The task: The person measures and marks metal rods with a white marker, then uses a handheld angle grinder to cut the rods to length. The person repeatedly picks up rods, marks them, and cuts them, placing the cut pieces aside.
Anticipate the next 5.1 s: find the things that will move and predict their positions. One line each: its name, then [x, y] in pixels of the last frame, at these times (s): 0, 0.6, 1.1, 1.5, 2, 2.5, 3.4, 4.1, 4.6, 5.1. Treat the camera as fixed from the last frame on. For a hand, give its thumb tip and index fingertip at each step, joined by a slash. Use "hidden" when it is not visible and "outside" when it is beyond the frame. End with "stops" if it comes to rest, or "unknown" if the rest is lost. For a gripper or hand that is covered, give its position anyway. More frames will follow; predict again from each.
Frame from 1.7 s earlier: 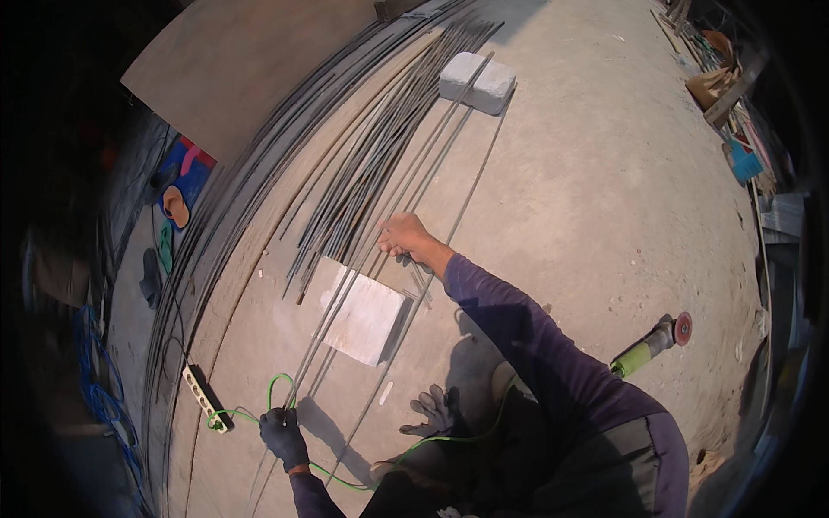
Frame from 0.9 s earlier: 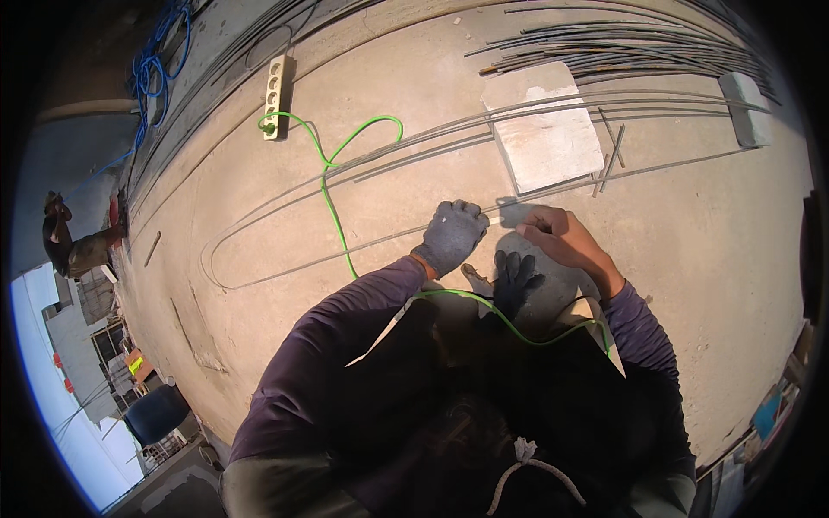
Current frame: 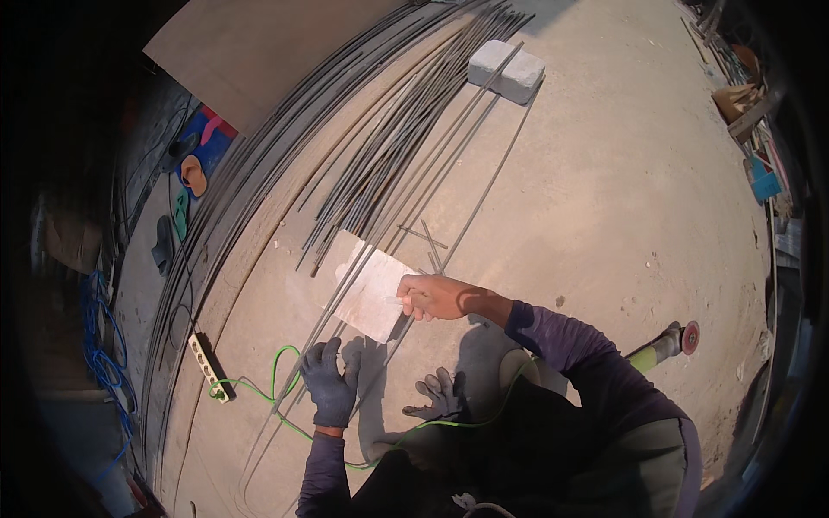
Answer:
white chalk marker: [395, 300] [436, 164] [433, 165] [436, 164] [441, 164] [454, 172] [285, 396] [273, 383] [251, 303] [498, 199]
straight metal rod: [398, 233] [417, 182] [416, 183] [418, 183] [423, 182] [401, 219] [356, 284] [367, 257] [362, 270] [378, 248]
long U-bent metal rods: [315, 337] [330, 303] [328, 305] [330, 304] [333, 302] [319, 338] [303, 363] [315, 346] [313, 353] [320, 339]
left hand: [353, 356]/[336, 341] [317, 338]/[302, 319] [316, 339]/[302, 320] [317, 339]/[302, 320] [320, 336]/[304, 318] [332, 328]/[316, 311] [347, 296]/[339, 283] [347, 287]/[341, 285] [340, 315]/[335, 308] [333, 340]/[327, 332]
right hand: [402, 298]/[407, 303] [421, 161]/[428, 181] [420, 164]/[421, 179] [423, 163]/[421, 176] [429, 161]/[426, 174] [453, 180]/[448, 186] [273, 394]/[275, 397] [262, 380]/[263, 386] [245, 305]/[247, 299] [479, 210]/[494, 215]

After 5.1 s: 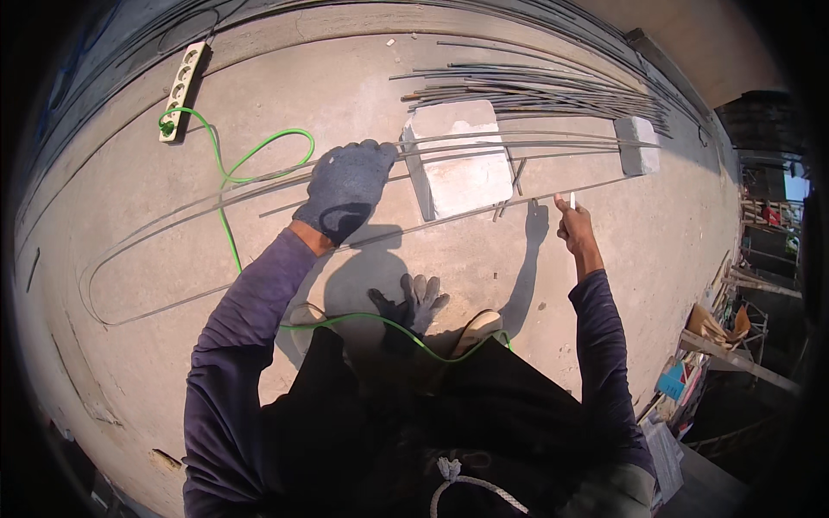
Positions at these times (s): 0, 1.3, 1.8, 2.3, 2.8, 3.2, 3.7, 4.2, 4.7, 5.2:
white chalk marker: [573, 201] [554, 147] [552, 145] [556, 140] [572, 148] [571, 146] [559, 149] [560, 136] [553, 140] [555, 141]
straight metal rod: [499, 142] [492, 156] [485, 135] [426, 66] [468, 87] [528, 153] [522, 155] [524, 151] stops
long U-bent metal rods: [350, 158] [364, 176] [356, 186] [364, 198] [379, 192] [398, 188] [395, 186] [405, 183] [401, 180] [398, 177]
left hand: [386, 172]/[384, 160] [320, 201]/[306, 183] [339, 160]/[322, 148] [331, 125]/[315, 126] [314, 164]/[299, 174] [378, 192]/[363, 199] [377, 190]/[361, 198] [388, 191]/[378, 195] [381, 185]/[369, 184] [371, 178]/[363, 184]
right hand: [556, 193]/[559, 206] [547, 147]/[538, 152] [547, 141]/[537, 150] [550, 136]/[540, 144] [574, 140]/[556, 148] [572, 141]/[554, 147] [557, 137]/[544, 150] [558, 129]/[550, 139] [548, 132]/[543, 145] [550, 129]/[539, 141]

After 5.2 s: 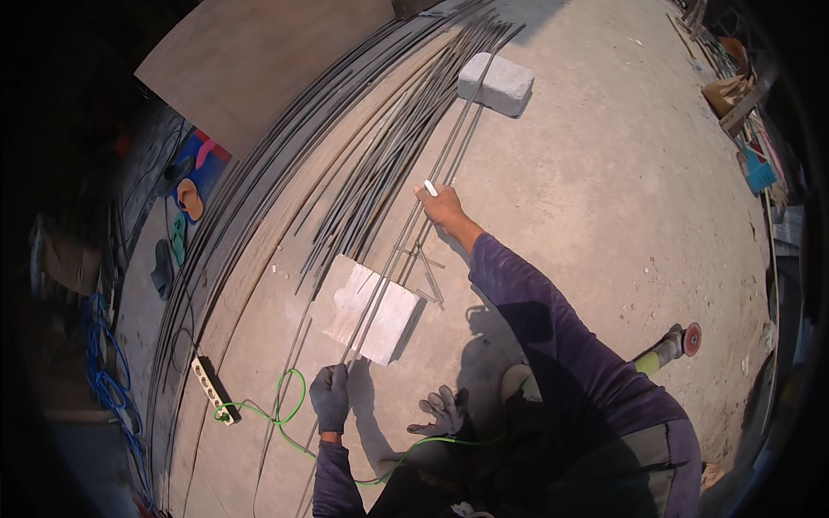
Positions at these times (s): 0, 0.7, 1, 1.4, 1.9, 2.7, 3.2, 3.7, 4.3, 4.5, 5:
white chalk marker: [430, 188] [435, 173] [444, 186] [446, 180] [449, 171] [444, 165] [445, 164] [446, 164] [456, 154] [456, 153] [459, 145]
straight metal rod: [407, 237] [412, 247] [419, 242] [427, 241] [420, 237] [416, 231] [417, 230] [419, 230] [417, 251] stops
long U-bent metal rods: [352, 352] [354, 365] [357, 358] [361, 355] [360, 356] [361, 352] [360, 351] [362, 350] [368, 355] [365, 361] [367, 375]
left hand: [340, 367]/[342, 372] [350, 388]/[353, 389] [367, 384]/[362, 385] [362, 384]/[355, 379] [361, 385]/[353, 381] [361, 385]/[354, 384] [361, 384]/[354, 385] [363, 382]/[348, 372] [373, 359]/[360, 357] [370, 356]/[362, 359] [377, 353]/[370, 354]
right hand: [414, 189]/[423, 202] [438, 158]/[429, 182] [435, 176]/[440, 193] [455, 175]/[448, 182] [433, 167]/[437, 182] [432, 160]/[439, 172] [434, 160]/[438, 171] [435, 160]/[440, 169] [441, 155]/[444, 169] [442, 152]/[446, 167] [447, 147]/[450, 162]

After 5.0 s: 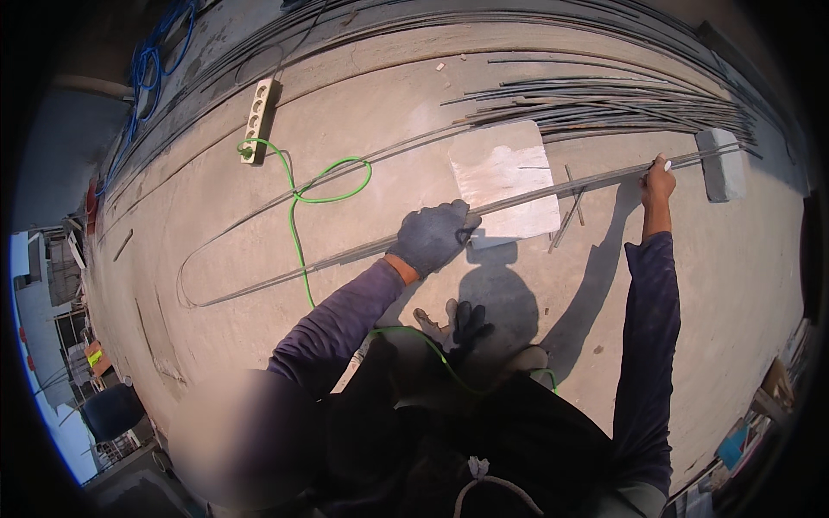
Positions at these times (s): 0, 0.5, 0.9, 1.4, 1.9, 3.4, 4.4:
white chalk marker: [667, 164] [685, 161] [428, 186] [342, 261] [324, 218] [519, 257] hidden
straight metal rod: [570, 188] [557, 189] [501, 206] [514, 203] [498, 198] [524, 203] [593, 243]
long U-bent metal rods: [427, 231] [397, 239] [377, 247] [365, 249] [386, 248] [369, 246] [399, 235]
left hand: [473, 229]/[461, 221] [482, 221]/[472, 220] [499, 209]/[500, 205] [529, 199]/[527, 190] [526, 201]/[529, 197] [459, 227]/[461, 216] [455, 318]/[463, 289]
right hand: [659, 153]/[649, 164] [677, 157]/[666, 169] [424, 195]/[427, 192] [334, 254]/[328, 256] [331, 205]/[319, 209] [517, 253]/[512, 256] [600, 237]/[589, 239]

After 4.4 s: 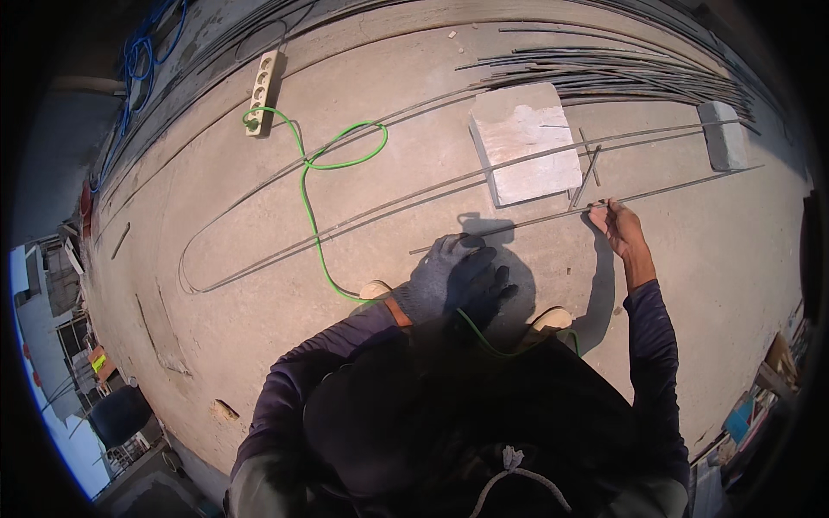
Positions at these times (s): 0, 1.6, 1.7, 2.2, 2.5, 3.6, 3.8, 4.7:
green angle grinder: hidden [658, 422] [658, 422] [658, 422] [658, 422] [658, 422] [631, 414] [691, 322]
straight metal rod: [606, 205] [645, 220] stops
long U-bent metal rods: [421, 197] [451, 204] [452, 202] [495, 115] [493, 123] [509, 116] [506, 124] [489, 126]
left hand: [482, 279]/[489, 249] [305, 136]/[294, 141] [316, 128]/[303, 133] [474, 119]/[453, 119] [482, 127]/[467, 122] [492, 128]/[475, 115] [499, 142]/[487, 120] [590, 411]/[660, 377]
right hand: [613, 198]/[602, 200] [572, 149]/[550, 162] [585, 147]/[563, 159] [661, 190]/[646, 193] [649, 203]/[635, 206] [608, 417]/[585, 420] [613, 397]/[598, 398] [642, 355]/[637, 342]

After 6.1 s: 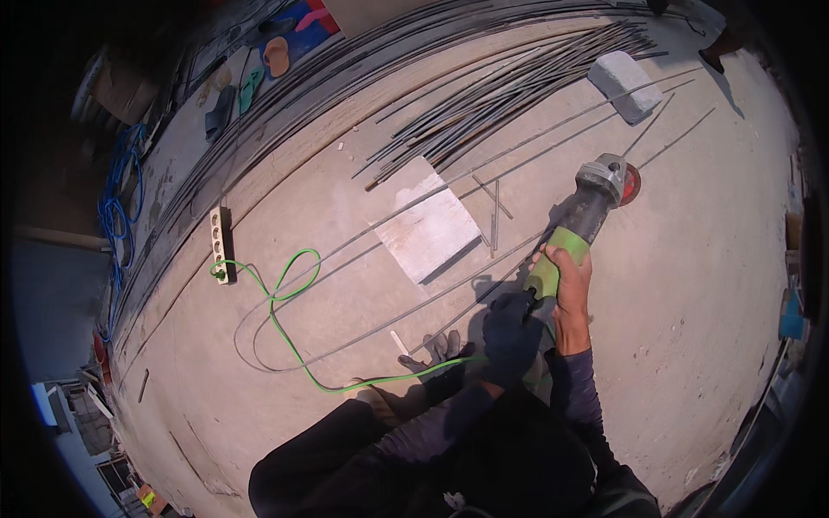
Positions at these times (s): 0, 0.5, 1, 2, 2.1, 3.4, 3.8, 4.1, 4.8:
green angle grinder: [580, 220] [592, 228] [554, 209] [463, 203] [465, 204] [459, 203] [472, 206] stops
long U-bent metal rods: [376, 225] [376, 225] [376, 225] [393, 211] [398, 212] [391, 220] [391, 220] [381, 222] [389, 217]
left hand: [546, 308]/[532, 298] [548, 305]/[534, 295] [538, 239]/[518, 238] [399, 190]/[387, 203] [402, 191]/[394, 204] [474, 209]/[472, 206] [445, 211]/[435, 225] [383, 227]/[359, 232] [383, 222]/[363, 236]
right hand: [552, 247]/[554, 237] [557, 247]/[564, 237] [532, 278]/[546, 250] [470, 262]/[491, 226] [469, 264]/[491, 227] [470, 267]/[489, 229] [473, 264]/[494, 228] stops

